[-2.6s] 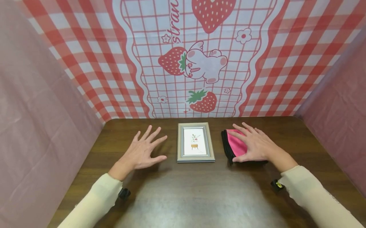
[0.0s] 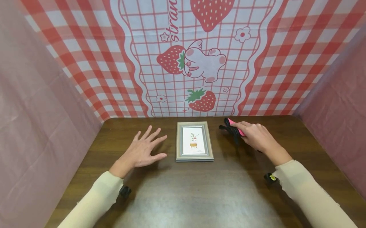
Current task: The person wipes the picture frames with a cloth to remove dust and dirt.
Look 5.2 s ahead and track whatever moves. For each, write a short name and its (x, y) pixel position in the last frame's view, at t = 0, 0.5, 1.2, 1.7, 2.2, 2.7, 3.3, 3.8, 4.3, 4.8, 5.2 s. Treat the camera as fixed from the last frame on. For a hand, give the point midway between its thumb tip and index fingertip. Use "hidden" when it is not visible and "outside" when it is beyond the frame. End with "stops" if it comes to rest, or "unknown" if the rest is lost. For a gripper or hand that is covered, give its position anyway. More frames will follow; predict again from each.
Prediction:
pink and black cloth: (234, 129) (232, 127) (230, 127) (227, 127) (223, 124) (218, 122) (211, 122) (209, 126) (209, 126) (209, 126) (210, 129)
left hand: (170, 145) (174, 142) (179, 139) (184, 141) (184, 141) (184, 142) (184, 143) (185, 142) (185, 143) stops
right hand: (237, 128) (235, 127) (232, 127) (229, 126) (226, 124) (222, 121) (214, 120) (209, 131) (209, 131) (209, 131) (209, 135)

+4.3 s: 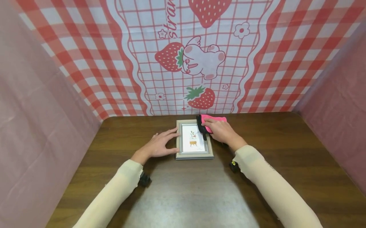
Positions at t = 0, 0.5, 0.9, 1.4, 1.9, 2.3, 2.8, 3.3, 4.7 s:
pink and black cloth: (209, 124) (209, 123) (209, 127) (212, 138) (215, 147) (215, 147) (213, 143) (210, 130) (209, 130)
right hand: (209, 129) (209, 128) (208, 132) (211, 143) (214, 154) (214, 154) (212, 149) (208, 136) (208, 137)

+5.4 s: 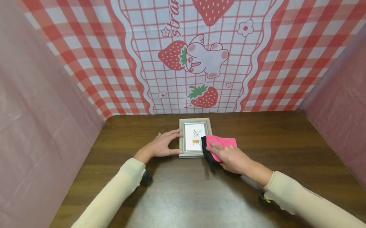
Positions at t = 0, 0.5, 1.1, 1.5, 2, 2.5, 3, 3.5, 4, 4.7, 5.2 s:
pink and black cloth: (217, 146) (216, 145) (212, 128) (210, 123) (217, 117) (215, 121) (214, 124) (214, 124) (215, 128) (217, 140) (217, 141)
right hand: (215, 154) (215, 153) (212, 134) (211, 127) (216, 113) (216, 115) (216, 120) (216, 121) (217, 125) (219, 137) (218, 138)

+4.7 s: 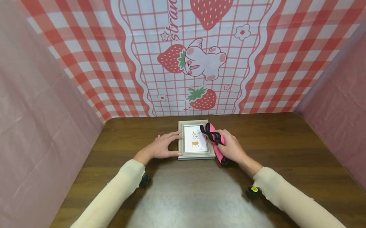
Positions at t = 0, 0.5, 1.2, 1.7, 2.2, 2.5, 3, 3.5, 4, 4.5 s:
pink and black cloth: (216, 142) (216, 143) (214, 138) (213, 128) (212, 126) (212, 128) (212, 134) (214, 142) (215, 145) (214, 142)
right hand: (218, 139) (217, 139) (215, 135) (213, 127) (213, 123) (213, 126) (213, 131) (215, 139) (216, 142) (215, 138)

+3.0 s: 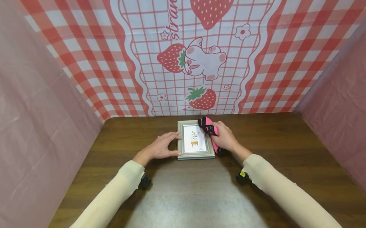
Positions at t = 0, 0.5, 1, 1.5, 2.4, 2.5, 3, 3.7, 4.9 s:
pink and black cloth: (212, 134) (214, 142) (214, 145) (214, 142) (210, 126) (210, 126) (213, 121) (205, 121) (203, 121)
right hand: (213, 131) (214, 139) (215, 142) (215, 138) (212, 123) (212, 122) (213, 116) (205, 124) (201, 126)

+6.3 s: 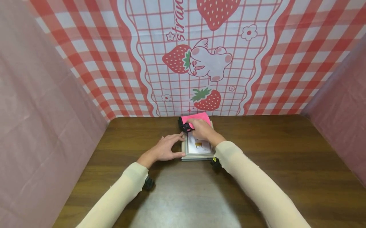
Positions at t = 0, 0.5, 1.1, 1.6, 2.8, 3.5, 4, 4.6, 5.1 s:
pink and black cloth: (194, 122) (202, 122) (207, 122) (204, 121) (196, 121) (205, 121) (206, 115) (202, 117) (203, 118)
right hand: (193, 128) (200, 127) (210, 126) (203, 127) (196, 127) (208, 124) (209, 117) (205, 118) (205, 119)

